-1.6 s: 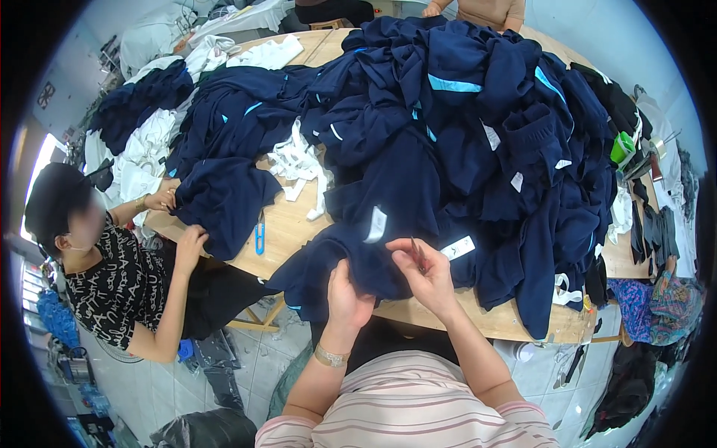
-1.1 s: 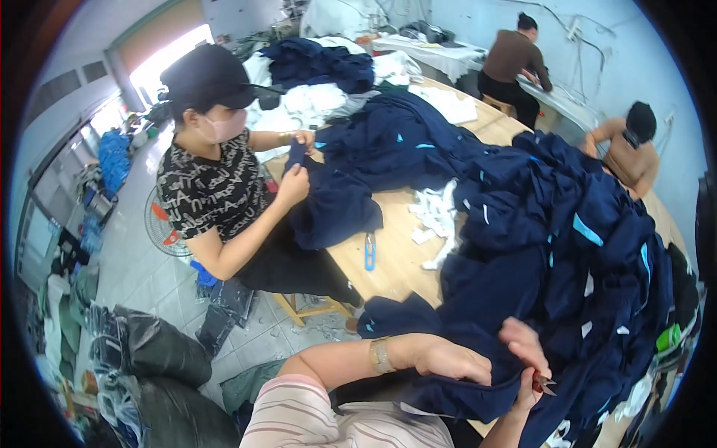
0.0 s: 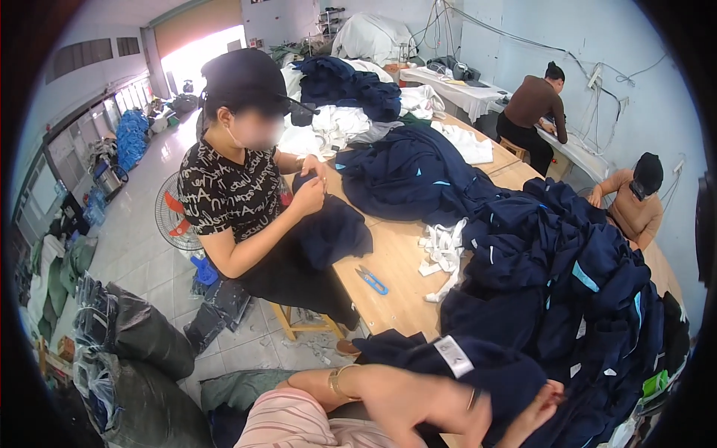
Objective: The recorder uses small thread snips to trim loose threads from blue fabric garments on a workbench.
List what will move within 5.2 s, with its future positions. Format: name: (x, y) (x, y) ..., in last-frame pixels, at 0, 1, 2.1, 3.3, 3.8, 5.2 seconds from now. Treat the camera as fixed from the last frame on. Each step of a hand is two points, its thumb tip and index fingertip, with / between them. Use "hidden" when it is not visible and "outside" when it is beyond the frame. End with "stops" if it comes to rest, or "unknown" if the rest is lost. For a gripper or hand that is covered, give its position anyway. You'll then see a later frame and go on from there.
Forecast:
navy garment with white logo: (470, 375) (432, 380) (434, 380) (427, 381) (426, 382) (434, 380)
left hand: outside/(446, 437) outside outside outside outside outside
right hand: (548, 386)/(540, 386) (505, 386)/(498, 392) (504, 384)/(497, 392) (490, 388)/(487, 393) (490, 390)/(487, 396) (499, 389)/(494, 396)

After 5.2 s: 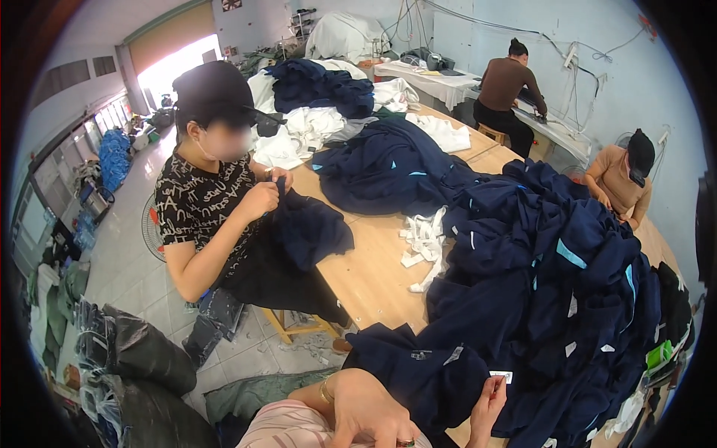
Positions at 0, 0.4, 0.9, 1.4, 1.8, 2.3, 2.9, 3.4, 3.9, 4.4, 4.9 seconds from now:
navy garment with white logo: (423, 373) (421, 369) (439, 383) (443, 393) (441, 384) (431, 375) (419, 382) (436, 376) (430, 369) (435, 371) (433, 375)
red thread snips: hidden hidden hidden (490, 401) (485, 385) (478, 356) (500, 360) (517, 363) (491, 352) (499, 360) (490, 343)
left hand: outside outside (464, 351)/(471, 322) (476, 358)/(489, 350) (456, 369)/(456, 355) (447, 353)/(449, 343) (469, 354)/(469, 341) (442, 346)/(457, 325) (443, 343)/(450, 327) (451, 342)/(454, 330) (447, 346)/(455, 336)
right hand: (492, 377)/(487, 385) (484, 383)/(485, 377) (484, 373)/(492, 370) (484, 384)/(494, 381) (483, 373)/(490, 368) (476, 351)/(478, 331) (480, 350)/(481, 347) (509, 356)/(512, 347) (479, 343)/(485, 338) (484, 344)/(490, 340) (472, 343)/(470, 347)

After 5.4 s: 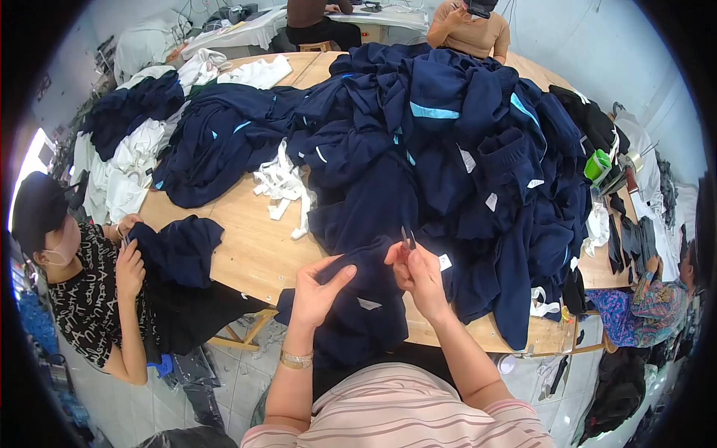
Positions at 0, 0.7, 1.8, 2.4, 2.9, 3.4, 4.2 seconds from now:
navy garment with white logo: (358, 310) (359, 312) (356, 315) (350, 336) (354, 331) (357, 321) (358, 321)
red thread snips: (409, 244) (416, 242) (390, 252) (395, 236) (402, 236) (373, 266) (372, 266)
left hand: (353, 269)/(351, 262) (360, 279)/(354, 252) (361, 277)/(356, 259) (368, 285)/(374, 269) (358, 285)/(366, 259) (348, 290)/(354, 260) (348, 295)/(355, 261)
right hand: (394, 256)/(391, 263) (401, 252)/(391, 264) (369, 264)/(373, 263) (378, 253)/(381, 263) (399, 247)/(395, 261) (372, 276)/(392, 267) (372, 276)/(388, 261)

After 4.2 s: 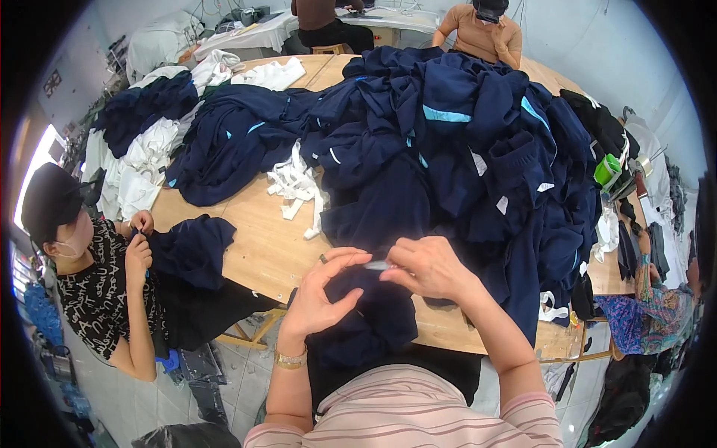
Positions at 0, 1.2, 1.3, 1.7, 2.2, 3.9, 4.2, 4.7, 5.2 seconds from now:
navy garment with white logo: (367, 319) (374, 306) (371, 305) (369, 309) (366, 317) (366, 320) (367, 313) (367, 304) (369, 311)
red thread snips: (383, 265) (403, 264) (411, 265) (409, 271) (406, 283) hidden hidden hidden (406, 258)
left hand: (359, 293)/(367, 260) (354, 269)/(354, 257) (342, 265)/(340, 257) (329, 276)/(326, 263) (371, 271)/(372, 264) (374, 279)/(366, 270) (368, 280)/(365, 270) (357, 280)/(349, 270) (366, 272)/(363, 243)
right hand: (383, 275)/(399, 261) (391, 272)/(406, 253) (399, 272)/(413, 254) (404, 275)/(415, 264) (383, 280)/(409, 270) (390, 273)/(404, 260) (390, 278)/(409, 259) (423, 255)/(437, 247) (388, 270)/(400, 252)

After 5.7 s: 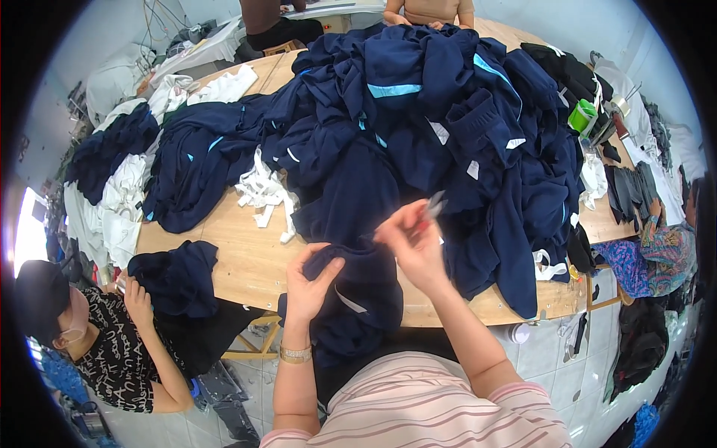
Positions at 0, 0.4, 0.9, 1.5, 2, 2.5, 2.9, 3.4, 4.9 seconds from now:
navy garment with white logo: (356, 302) (355, 305) (357, 292) (374, 280) (361, 289) (363, 300) (352, 295) stops
red thread snips: (427, 215) (428, 218) (428, 220) (445, 201) (434, 211) (420, 228) (416, 221) (402, 227) (407, 214)
left hand: (341, 260)/(335, 251) (348, 262)/(343, 251) (329, 273)/(320, 262) (386, 315)/(387, 297) (343, 277)/(337, 265) (373, 289)/(380, 280) (345, 275)/(347, 261) (350, 265)/(344, 255) (352, 274)/(351, 255)
right hand: (387, 228)/(407, 225) (372, 254)/(391, 233) (401, 232)/(418, 217) (407, 222)/(430, 214) (428, 233)/(432, 212) (395, 247)/(401, 229) (390, 250)/(411, 237) (380, 257)/(394, 241) (366, 245)/(391, 236)

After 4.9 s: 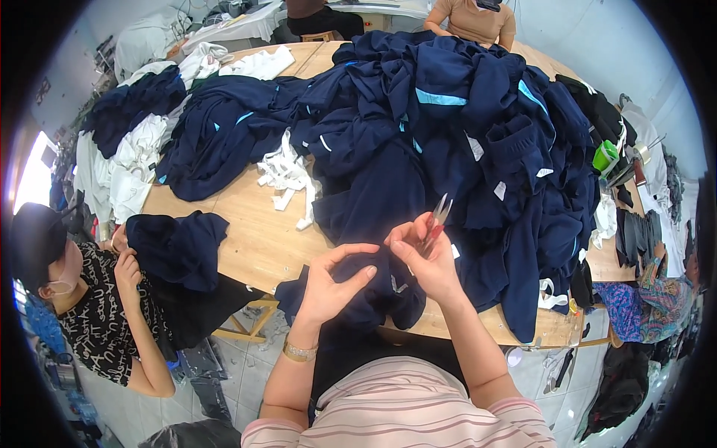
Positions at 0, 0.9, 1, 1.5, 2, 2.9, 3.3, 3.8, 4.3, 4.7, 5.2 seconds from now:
navy garment with white logo: (370, 297) (371, 300) (372, 302) (370, 301) (373, 297) (371, 299) (370, 301) (371, 300) (370, 297) (393, 274) (396, 261)
red thread snips: (437, 221) (427, 224) (406, 242) (413, 255) (417, 228) (400, 261) (401, 262) (396, 262) (405, 237) (471, 215) (460, 200)
left hand: (372, 271)/(374, 251) (370, 270)/(372, 255) (371, 274)/(374, 260) (376, 270)/(376, 256) (372, 272)/(372, 258) (370, 274)/(371, 264) (370, 274)/(372, 263) (371, 275)/(373, 263) (377, 272)/(371, 255) (370, 282)/(362, 270) (370, 264)/(363, 259)
right hand: (393, 244)/(417, 240) (413, 239)/(424, 242) (405, 252)/(418, 255) (389, 266)/(397, 247) (396, 244)/(396, 249) (397, 275)/(417, 265) (398, 275)/(415, 265) (395, 276)/(412, 266) (389, 262)/(400, 245) (440, 224)/(453, 219) (431, 208)/(449, 201)

